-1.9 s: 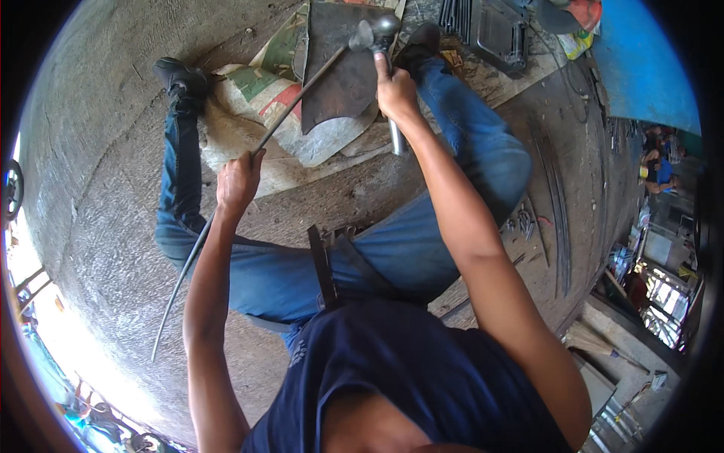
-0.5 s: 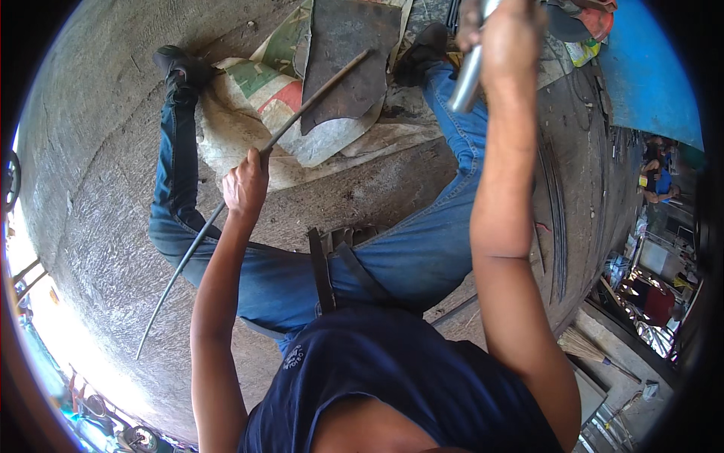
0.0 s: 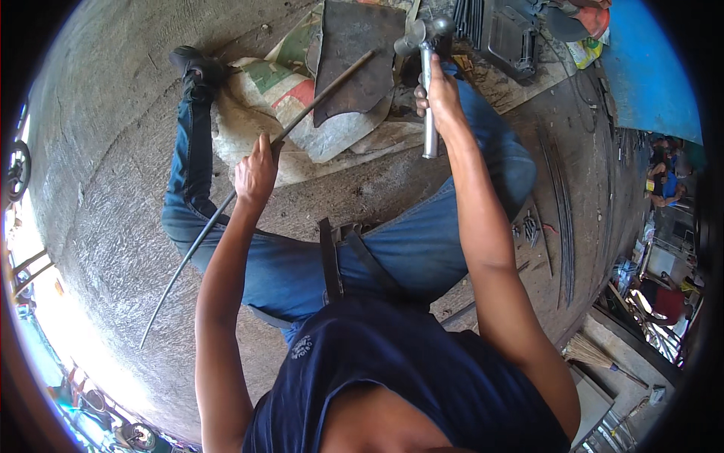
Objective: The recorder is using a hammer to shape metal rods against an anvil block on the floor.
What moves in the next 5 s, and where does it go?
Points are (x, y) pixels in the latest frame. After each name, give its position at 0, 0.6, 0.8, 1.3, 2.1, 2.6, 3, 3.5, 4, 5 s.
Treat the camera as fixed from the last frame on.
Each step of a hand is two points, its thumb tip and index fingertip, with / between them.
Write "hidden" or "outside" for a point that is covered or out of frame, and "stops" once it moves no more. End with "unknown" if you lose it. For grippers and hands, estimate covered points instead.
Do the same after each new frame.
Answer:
ball-peen hammer with metal handle: (428, 72) (397, 60) (396, 59) (430, 55) (428, 82) (405, 120) (405, 109) (389, 92) (395, 87) (407, 105)
long thin metal rod: (249, 179) (238, 166) (240, 165) (239, 162) (241, 165) (245, 165) (250, 163) (244, 168) (245, 167) (246, 159)
left hand: (278, 145)/(266, 149) (272, 135)/(273, 135) (274, 133)/(274, 134) (269, 137)/(266, 132) (273, 135)/(266, 139) (279, 134)/(270, 139) (283, 135)/(273, 137) (272, 139)/(262, 144) (275, 137)/(265, 142) (138, 234)/(128, 240)
right hand: (433, 54)/(424, 82) (397, 47)/(393, 80) (392, 48)/(391, 78) (438, 12)/(425, 43) (429, 70)/(420, 90) (402, 115)/(398, 121) (411, 95)/(406, 95) (397, 75)/(385, 91) (413, 71)/(412, 84) (348, 47)/(341, 53)

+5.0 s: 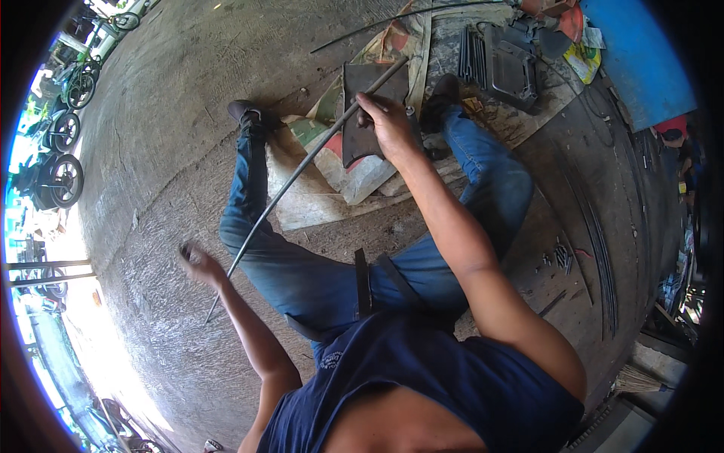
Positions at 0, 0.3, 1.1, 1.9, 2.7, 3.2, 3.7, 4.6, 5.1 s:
long thin metal rod: (288, 183) (289, 185) (269, 119) (332, 60) (337, 85) (297, 76) (299, 59) (343, 53) (354, 53)
left hand: (193, 246)/(183, 251) (206, 302)/(214, 287) (128, 213)/(130, 197) (129, 139)/(140, 131) (173, 149)/(181, 143) (186, 99)/(194, 77) (230, 50)/(256, 35) (260, 38)/(320, 22) (271, 37)/(330, 24)
right hand: (356, 98)/(353, 104) (367, 94)/(361, 97) (419, 63)/(413, 70) (533, 51)/(523, 85) (485, 36)/(483, 69) (542, 78)/(528, 71) (504, 91)/(496, 82) (523, 116)/(516, 103) (539, 124)/(534, 114)

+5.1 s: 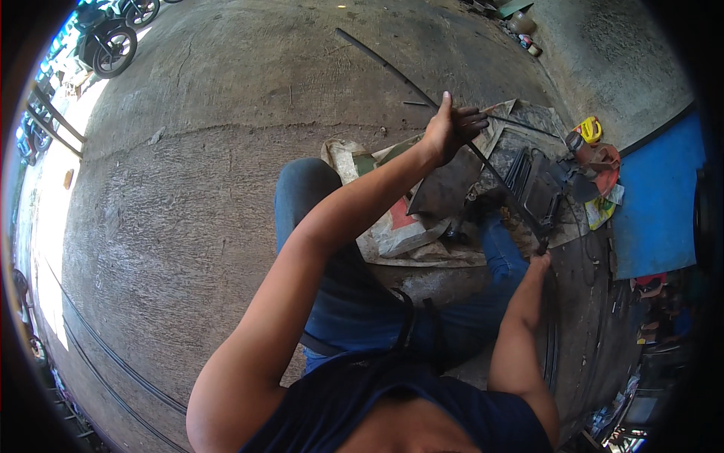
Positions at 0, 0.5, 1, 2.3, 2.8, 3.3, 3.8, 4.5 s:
long thin metal rod: (458, 131) (442, 124) (484, 143) (582, 233) (574, 317) (485, 407) (413, 408) (420, 415)
left hand: (451, 91)/(482, 110) (368, 59)/(399, 56) (378, 50)/(416, 48) (621, 121)/(629, 163) (650, 275)/(630, 266) (594, 286)/(578, 286) (577, 288)/(561, 285) (567, 282)/(551, 278)
right hand: (548, 251)/(547, 242) (549, 224)/(546, 220) (570, 246)/(569, 240) (533, 317)/(536, 320) (517, 366)/(510, 366) (426, 428)/(410, 428) (363, 418)/(348, 418) (374, 421)/(369, 423)

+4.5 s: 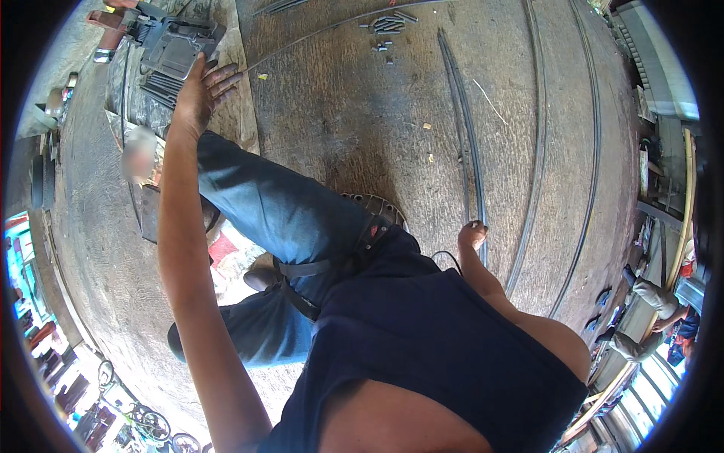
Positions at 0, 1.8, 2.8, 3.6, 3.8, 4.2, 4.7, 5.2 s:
long thin metal rod: (317, 32) (283, 49) (74, 275) (108, 233) (147, 160) (147, 224) (122, 242) (134, 228)
left hand: (199, 54)/(217, 63) (153, 129)/(181, 100) (45, 209)/(55, 151) (79, 320)/(72, 309) (117, 329)/(109, 310) (196, 404)/(188, 392) (206, 409)/(192, 404) (201, 397)/(191, 391)
right hand: (470, 215)/(472, 219) (296, 60)/(297, 53) (215, 93)/(212, 80) (277, 62)/(269, 62) (195, 79)/(183, 93) (129, 288)/(131, 283) (106, 304)/(112, 299) (99, 261)/(104, 262)

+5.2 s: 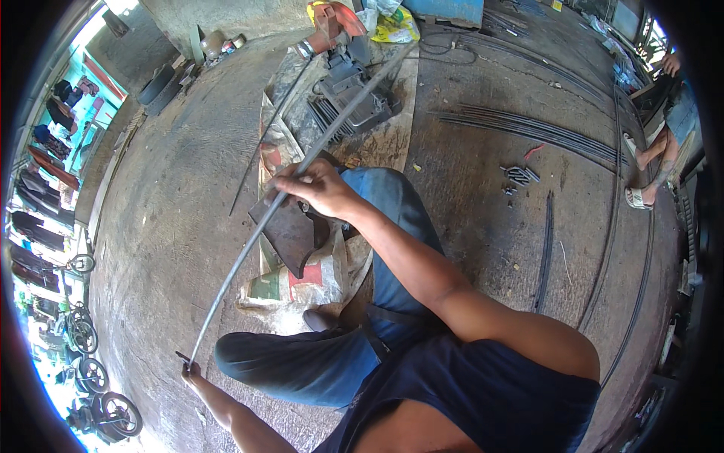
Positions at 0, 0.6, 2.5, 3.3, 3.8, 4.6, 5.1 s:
long thin metal rod: (283, 195) (271, 197) (220, 252) (281, 307) (283, 314) (283, 323) (282, 326)
left hand: (174, 358)/(170, 346) (187, 353)/(183, 341) (152, 393)/(142, 383) (267, 452)/(266, 443) (253, 340)/(237, 339) (285, 322)/(284, 316) (288, 303)/(279, 296)
right hand: (277, 185)/(273, 190) (254, 187)/(259, 194) (329, 88)/(324, 93) (277, 219)/(280, 223) (282, 237)/(285, 242) (288, 256)/(292, 264) (279, 266)/(284, 271)

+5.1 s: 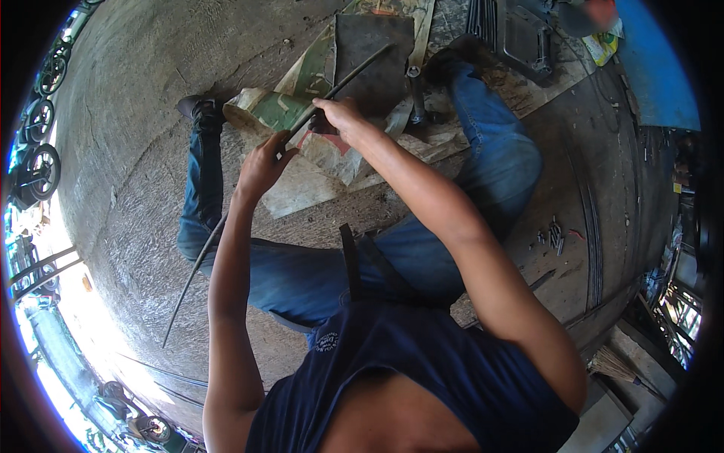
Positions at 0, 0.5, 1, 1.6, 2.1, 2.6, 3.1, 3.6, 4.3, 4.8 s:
ball-peen hammer with metal handle: (417, 99) (417, 99) (420, 107) (415, 159) (443, 141) (429, 96) (412, 105) (412, 66) (468, 16) (427, 86)
long thin metal rod: (262, 172) (257, 170) (261, 171) (250, 182) (257, 177) (260, 171) (263, 177) (264, 177) (266, 175) (259, 181)
left hand: (291, 150)/(285, 134) (285, 148)/(283, 136) (289, 148)/(284, 140) (281, 156)/(278, 145) (285, 153)/(280, 151) (284, 150)/(279, 155) (286, 154)/(277, 148) (285, 155)/(275, 147) (282, 159)/(269, 156) (283, 154)/(269, 163)
right hand: (313, 99)/(312, 108) (385, 69)/(389, 86) (422, 87)/(414, 91) (412, 143)/(414, 148) (430, 125)/(432, 132) (411, 95)/(423, 97) (395, 89)/(402, 108) (404, 41)/(406, 67) outside (426, 53)/(418, 79)

